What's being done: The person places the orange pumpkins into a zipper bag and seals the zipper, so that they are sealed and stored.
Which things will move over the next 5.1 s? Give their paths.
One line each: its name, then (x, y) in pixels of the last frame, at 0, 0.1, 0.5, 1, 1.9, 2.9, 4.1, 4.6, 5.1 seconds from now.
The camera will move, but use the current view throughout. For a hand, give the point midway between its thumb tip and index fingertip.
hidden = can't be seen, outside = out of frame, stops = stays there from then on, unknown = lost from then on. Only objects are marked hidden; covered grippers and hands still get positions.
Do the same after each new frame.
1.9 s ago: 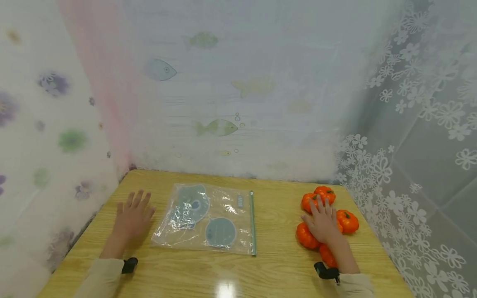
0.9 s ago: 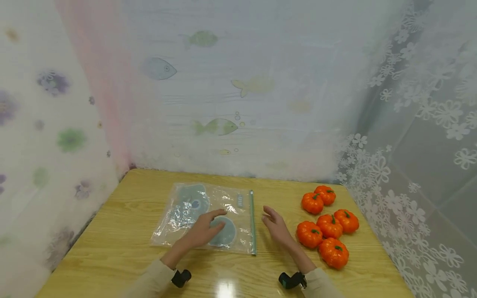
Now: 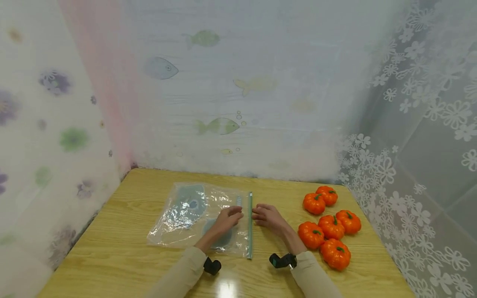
clear zipper bag with green seal: (204, 219) (204, 219) (204, 219) (203, 219) (199, 218) (201, 213) (209, 211) (208, 209) (208, 213)
left hand: (240, 210) (240, 211) (241, 211) (243, 211) (239, 212) (235, 203) (210, 192) (208, 195) (218, 199)
right hand: (256, 206) (256, 207) (249, 212) (243, 214) (239, 216) (242, 205) (253, 203) (253, 205) (250, 209)

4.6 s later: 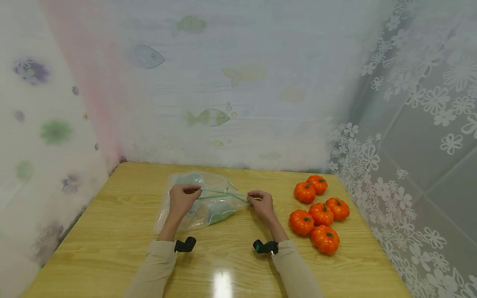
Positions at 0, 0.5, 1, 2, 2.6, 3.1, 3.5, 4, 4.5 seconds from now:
left hand: (199, 188) (210, 191) (215, 190) stops
right hand: (245, 197) (242, 200) (251, 196) (275, 204) (303, 212) (318, 223) (321, 234) (321, 237) (320, 239)

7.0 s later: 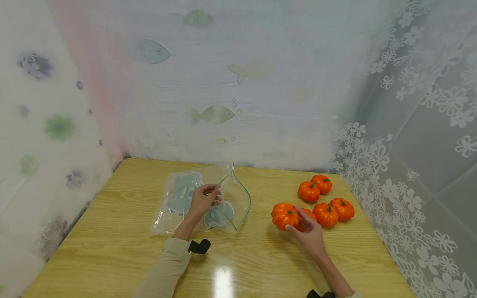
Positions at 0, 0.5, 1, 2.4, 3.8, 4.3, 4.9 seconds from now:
small orange pumpkin: (285, 216) (267, 218) (248, 212) (235, 205) (228, 205) stops
right hand: (288, 216) (269, 218) (251, 210) (234, 203) (229, 201) (236, 200) (253, 202)

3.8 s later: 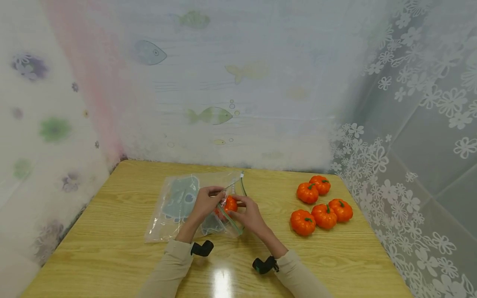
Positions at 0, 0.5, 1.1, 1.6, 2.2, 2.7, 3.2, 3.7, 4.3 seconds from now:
small orange pumpkin: (303, 223) (303, 223) (303, 223) (303, 223) (303, 223) (304, 226) (303, 226) (295, 228) (292, 226)
right hand: (227, 203) (234, 202) (251, 204) (272, 201) (291, 200) (305, 206) (303, 216) (296, 221) (293, 221)

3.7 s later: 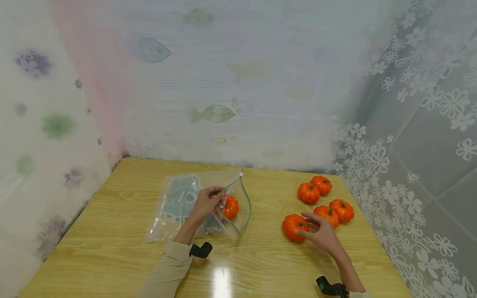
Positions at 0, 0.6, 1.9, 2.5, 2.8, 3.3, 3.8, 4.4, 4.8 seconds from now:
small orange pumpkin: (296, 228) (293, 226) (287, 227) (282, 227) (279, 227) (272, 223) (261, 224) (252, 218) (246, 217)
right hand: (297, 220) (293, 221) (288, 223) (283, 223) (281, 223) (275, 219) (264, 221) (254, 217) (246, 216)

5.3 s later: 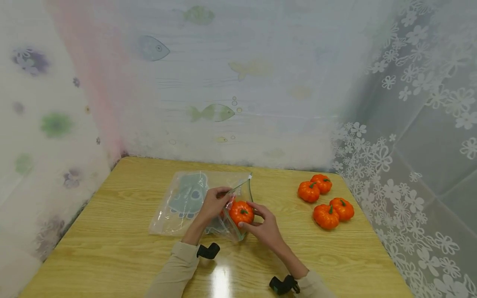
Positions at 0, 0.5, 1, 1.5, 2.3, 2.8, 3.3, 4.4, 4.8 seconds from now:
clear zipper bag with green seal: (203, 204) (203, 204) (203, 204) (204, 204) (206, 206) (206, 206) (208, 215) (206, 214) (205, 213)
small orange pumpkin: (241, 214) (238, 210) (237, 208) (236, 206) (238, 201) (233, 202) (236, 211) (232, 211) (232, 211)
right hand: (241, 212) (237, 208) (237, 206) (235, 203) (236, 199) (231, 200) (235, 206) (277, 202) (298, 201)

